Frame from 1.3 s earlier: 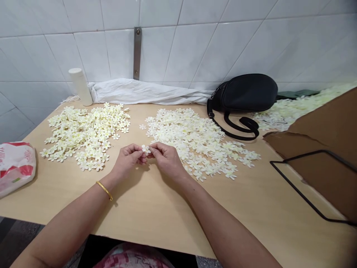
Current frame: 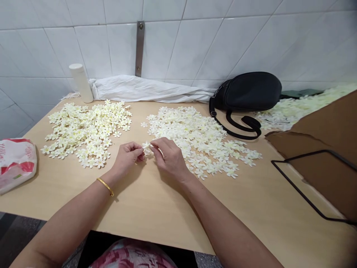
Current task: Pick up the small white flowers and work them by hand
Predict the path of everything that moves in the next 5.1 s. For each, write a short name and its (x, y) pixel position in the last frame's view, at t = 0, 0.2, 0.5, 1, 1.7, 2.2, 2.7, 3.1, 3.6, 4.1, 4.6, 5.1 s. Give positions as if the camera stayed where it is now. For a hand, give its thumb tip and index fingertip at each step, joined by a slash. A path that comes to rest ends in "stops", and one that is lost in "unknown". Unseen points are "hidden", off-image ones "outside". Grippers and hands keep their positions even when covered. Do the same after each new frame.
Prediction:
right hand: (152, 148)/(149, 149) (151, 150)/(146, 151) (151, 151)/(145, 154) (152, 149)/(147, 155) (153, 153)/(148, 156) (150, 151)/(147, 155) (150, 150)/(146, 155) (149, 151)/(146, 156) (150, 151)/(146, 155) (150, 151)/(146, 156) (150, 149)/(147, 154) (151, 153)/(144, 155)

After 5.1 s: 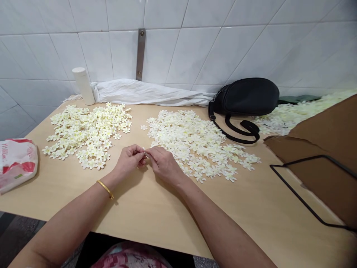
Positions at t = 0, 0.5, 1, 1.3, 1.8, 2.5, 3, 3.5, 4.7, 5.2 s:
right hand: (150, 156)/(144, 158) (149, 155)/(142, 156) (150, 156)/(145, 158) (149, 151)/(145, 154) (149, 148)/(150, 153) (147, 152)/(147, 153) (151, 150)/(147, 150) (148, 152)/(144, 154) (148, 149)/(151, 154) (150, 153)/(145, 157)

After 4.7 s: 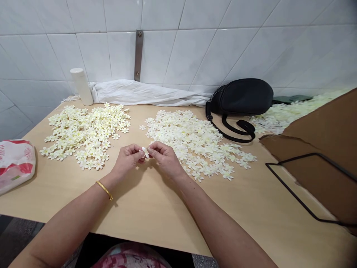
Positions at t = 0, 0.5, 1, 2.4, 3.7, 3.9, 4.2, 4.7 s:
small white flower: (145, 151) (144, 146) (137, 152) (146, 151) (147, 150) (146, 153) stops
left hand: (147, 154)/(144, 155) (144, 148)/(143, 153) (136, 145)/(135, 149) (146, 152)/(146, 155) (147, 151)/(146, 155) (147, 149)/(146, 155) (147, 152)/(144, 156) (146, 152)/(144, 155)

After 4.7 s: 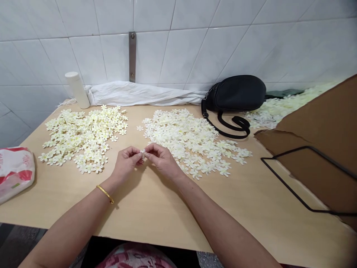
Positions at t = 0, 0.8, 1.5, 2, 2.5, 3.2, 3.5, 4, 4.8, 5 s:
left hand: (144, 154)/(142, 157) (142, 154)/(141, 155) (144, 151)/(143, 155) (143, 155)/(141, 147) (141, 153)/(138, 154) (148, 156)/(144, 154) (146, 155)/(143, 153) (146, 155)/(142, 155) (141, 148)/(142, 155) (141, 146)/(146, 157)
right hand: (143, 153)/(145, 155) (143, 155)/(143, 156) (147, 155)/(147, 159) (146, 154)/(142, 158) (146, 153)/(142, 156) (146, 154)/(143, 158) (146, 151)/(146, 154) (144, 154)/(146, 157) (153, 149)/(150, 155) (151, 152)/(150, 159)

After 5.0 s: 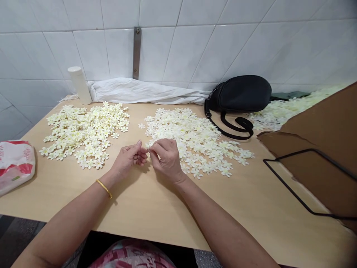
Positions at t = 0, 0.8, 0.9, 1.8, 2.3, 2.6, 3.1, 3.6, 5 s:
small white flower: (148, 147) (145, 150) (145, 150) (144, 153) (143, 150) (136, 147) (142, 141) hidden hidden
left hand: (142, 143)/(147, 154) (147, 150)/(147, 152) (148, 152)/(148, 153) (145, 152)/(145, 155) (141, 152)/(142, 154) (136, 149)/(135, 151) (142, 141)/(140, 142) (98, 139)/(99, 144) (101, 157)/(104, 157)
right hand: (153, 150)/(151, 156) (149, 151)/(146, 156) (148, 151)/(146, 156) (148, 153)/(144, 156) (150, 151)/(148, 154) (156, 147)/(153, 151) (150, 165)/(148, 163) (148, 150)/(147, 140) (129, 154)/(126, 154)

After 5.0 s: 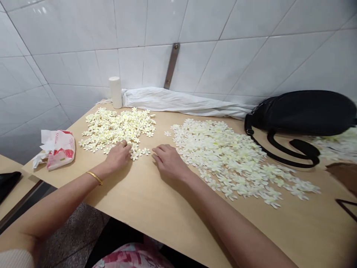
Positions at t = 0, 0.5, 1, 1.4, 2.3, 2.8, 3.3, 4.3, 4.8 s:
small cream-white flower: (146, 152) (157, 149) (172, 145) (174, 147) (170, 148) (176, 149) (175, 147) (180, 144) (170, 149)
left hand: (127, 153)/(130, 154) (156, 145)/(156, 148) (172, 141)/(170, 148) (174, 144)/(175, 151) (168, 141)/(178, 148) (175, 149)/(176, 150) (176, 149)/(172, 153) (177, 153)/(180, 153) (172, 148)/(170, 147)
right hand: (154, 155)/(151, 155) (153, 154)/(151, 150) (171, 148)/(168, 140) (174, 148)/(168, 146) (174, 148)/(166, 146) (180, 144)/(168, 144) (180, 145)/(167, 140) (181, 141)/(172, 150) (175, 147)/(167, 140)

